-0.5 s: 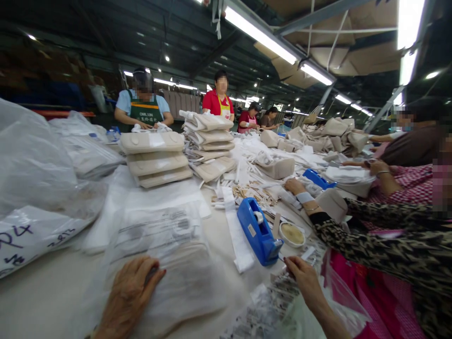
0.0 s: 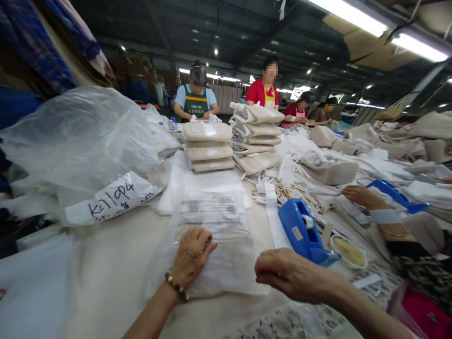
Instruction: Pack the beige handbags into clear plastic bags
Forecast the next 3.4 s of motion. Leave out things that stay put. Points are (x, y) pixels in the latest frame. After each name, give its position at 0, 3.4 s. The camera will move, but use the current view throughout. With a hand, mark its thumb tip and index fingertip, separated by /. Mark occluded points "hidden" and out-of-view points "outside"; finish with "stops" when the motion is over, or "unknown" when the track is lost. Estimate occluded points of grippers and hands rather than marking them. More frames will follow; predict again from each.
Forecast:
left hand: (212, 242)/(211, 242) (165, 249)/(166, 252)

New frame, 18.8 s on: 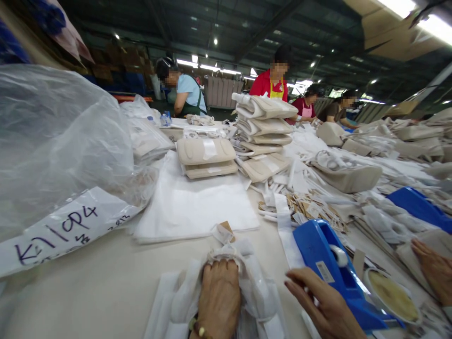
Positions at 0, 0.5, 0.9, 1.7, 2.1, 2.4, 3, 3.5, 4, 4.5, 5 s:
left hand: (232, 277)/(238, 269) (229, 275)/(238, 268) (227, 276)/(237, 268) (230, 274)/(237, 261) (227, 274)/(232, 249) (226, 274)/(231, 246) (223, 275)/(231, 247) (222, 273)/(226, 244) (230, 273)/(237, 262) (228, 273)/(235, 259) (228, 275)/(238, 275)
right hand: (289, 290)/(283, 284) (236, 258)/(232, 252) (237, 259)/(241, 255) (249, 263)/(245, 267) (249, 273)/(250, 277) (258, 269)/(248, 260) (272, 253)/(262, 253) (250, 263)/(252, 262) (253, 280)/(258, 293) (224, 259)/(215, 257) (228, 230)/(231, 236)

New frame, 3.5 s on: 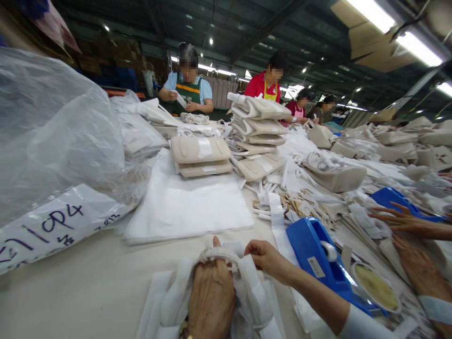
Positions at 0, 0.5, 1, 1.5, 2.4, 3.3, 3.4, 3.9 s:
beige handbag with wrapped handles: (214, 315) (215, 317) (217, 311) (216, 311) (211, 310) (215, 328) (214, 336) outside
left hand: (217, 272)/(221, 242) (224, 272)/(232, 260) (223, 272)/(229, 258) (223, 274)/(232, 273) (221, 273)/(231, 270) (222, 272)/(231, 270) (223, 271)/(232, 271) (223, 267)/(227, 282)
right hand: (244, 261)/(246, 260) (247, 278)/(252, 290) (219, 257)/(209, 256) (223, 228)/(226, 235) (209, 263)/(209, 258) (218, 225)/(223, 230) (217, 230)/(224, 235) (238, 271)/(233, 274)

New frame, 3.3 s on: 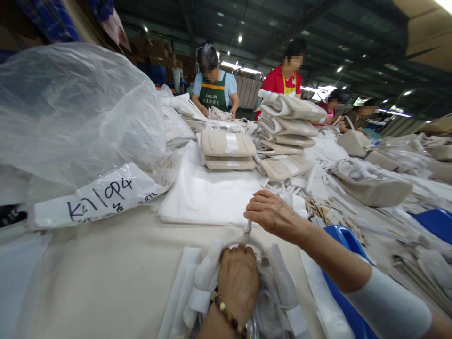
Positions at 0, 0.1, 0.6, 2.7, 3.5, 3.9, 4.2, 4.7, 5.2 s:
beige handbag with wrapped handles: (240, 309) (239, 315) outside outside outside outside outside outside outside
left hand: (246, 261)/(253, 261) (247, 260)/(254, 262) (248, 256)/(252, 271) (264, 253)/(256, 234) (265, 256)/(257, 236) (266, 258)/(258, 237) stops
right hand: (247, 215)/(251, 221) (247, 219)/(253, 225) (269, 260)/(263, 262) outside outside outside outside outside outside

